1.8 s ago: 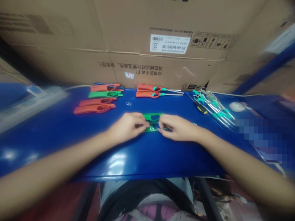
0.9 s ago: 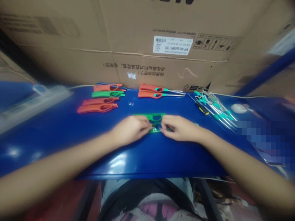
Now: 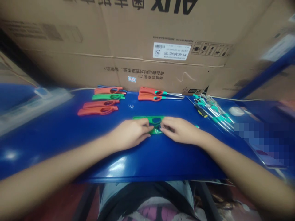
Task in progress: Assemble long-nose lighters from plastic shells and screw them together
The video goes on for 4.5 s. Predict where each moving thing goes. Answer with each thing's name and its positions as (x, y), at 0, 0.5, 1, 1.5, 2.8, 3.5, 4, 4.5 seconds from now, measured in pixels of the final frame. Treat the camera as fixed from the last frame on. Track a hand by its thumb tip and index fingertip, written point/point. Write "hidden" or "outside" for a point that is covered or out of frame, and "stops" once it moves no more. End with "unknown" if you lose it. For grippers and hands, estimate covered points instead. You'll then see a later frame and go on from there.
right hand: (162, 130)/(165, 131) (163, 130)/(162, 130) (163, 131)/(162, 130) (166, 129)/(164, 131) (166, 130)/(167, 131) (191, 103)/(187, 102) (201, 106)/(200, 102) (193, 102)/(195, 100)

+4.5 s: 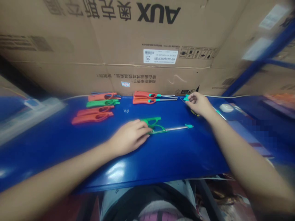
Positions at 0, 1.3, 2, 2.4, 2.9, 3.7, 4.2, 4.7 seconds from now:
small teal trigger piece: (186, 98) (156, 129) (153, 131) (152, 133) (151, 133) (153, 134) stops
left hand: (148, 135)/(152, 132) (147, 140)/(150, 139) (149, 137)/(149, 131) (149, 138)/(150, 132) (149, 138)/(148, 134) (151, 138)/(152, 134) stops
right hand: (186, 103)/(187, 100) (161, 130)/(161, 131) (159, 132)/(159, 133) (158, 133)/(159, 135) (157, 134)/(160, 137) (159, 135)/(160, 137) (177, 110)/(176, 110) (201, 106)/(197, 101)

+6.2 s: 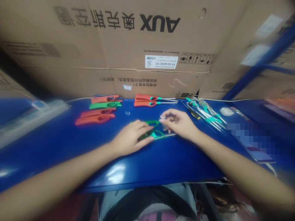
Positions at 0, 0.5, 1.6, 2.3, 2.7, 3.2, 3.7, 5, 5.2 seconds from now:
small igniter with wire: (163, 118) (153, 129) (152, 133) stops
left hand: (152, 139)/(155, 129) (152, 135)/(154, 132) (148, 133)/(147, 136) stops
right hand: (159, 121)/(163, 118) (155, 131)/(155, 128) (155, 133)/(156, 133) (155, 134)/(156, 135) stops

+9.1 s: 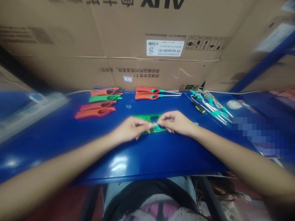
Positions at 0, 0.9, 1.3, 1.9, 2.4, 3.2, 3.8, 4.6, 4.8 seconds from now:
green lighter shell cover half: (148, 118) (148, 118) (148, 118) (148, 118) (148, 118) (146, 116) (149, 116) (153, 111) (153, 118)
small igniter with wire: (155, 125) (152, 128) (150, 130) (150, 131) (150, 130) (149, 130) (151, 129) stops
left hand: (154, 126)/(151, 132) (150, 129)/(149, 129) (148, 132)/(148, 132) (145, 136)/(147, 133) (144, 135)/(146, 131) (144, 133)/(146, 131) (144, 125)/(145, 122) (147, 125)/(152, 113) (146, 125)/(150, 114)
right hand: (155, 124)/(159, 125) (157, 123)/(158, 127) (157, 124)/(158, 127) (160, 130)/(153, 127) (159, 134)/(152, 128) (161, 140)/(150, 129) (169, 117)/(159, 115) (166, 112)/(167, 113) (164, 112)/(165, 112)

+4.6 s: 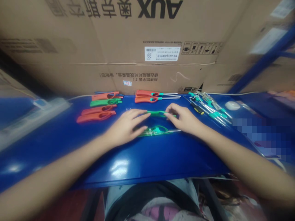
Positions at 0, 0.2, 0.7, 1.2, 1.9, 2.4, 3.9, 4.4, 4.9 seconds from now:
green lighter shell cover half: (153, 114) (152, 121) (153, 129) (154, 129) (153, 130) (152, 130) (153, 129) (153, 129) (153, 126)
left hand: (146, 127)/(151, 116) (146, 128)/(150, 117) (147, 135)/(150, 127) (146, 135)/(150, 128) (146, 138)/(148, 130) (143, 136)/(147, 130) (145, 135)/(147, 129) (145, 136)/(148, 130) (144, 131)/(145, 128)
right hand: (165, 115)/(166, 115) (163, 115)/(164, 115) (166, 133)/(157, 126) (167, 132)/(157, 126) (163, 136)/(158, 128) (161, 136)/(155, 127) (161, 133)/(156, 127) (161, 135)/(154, 126) (163, 129)/(160, 126)

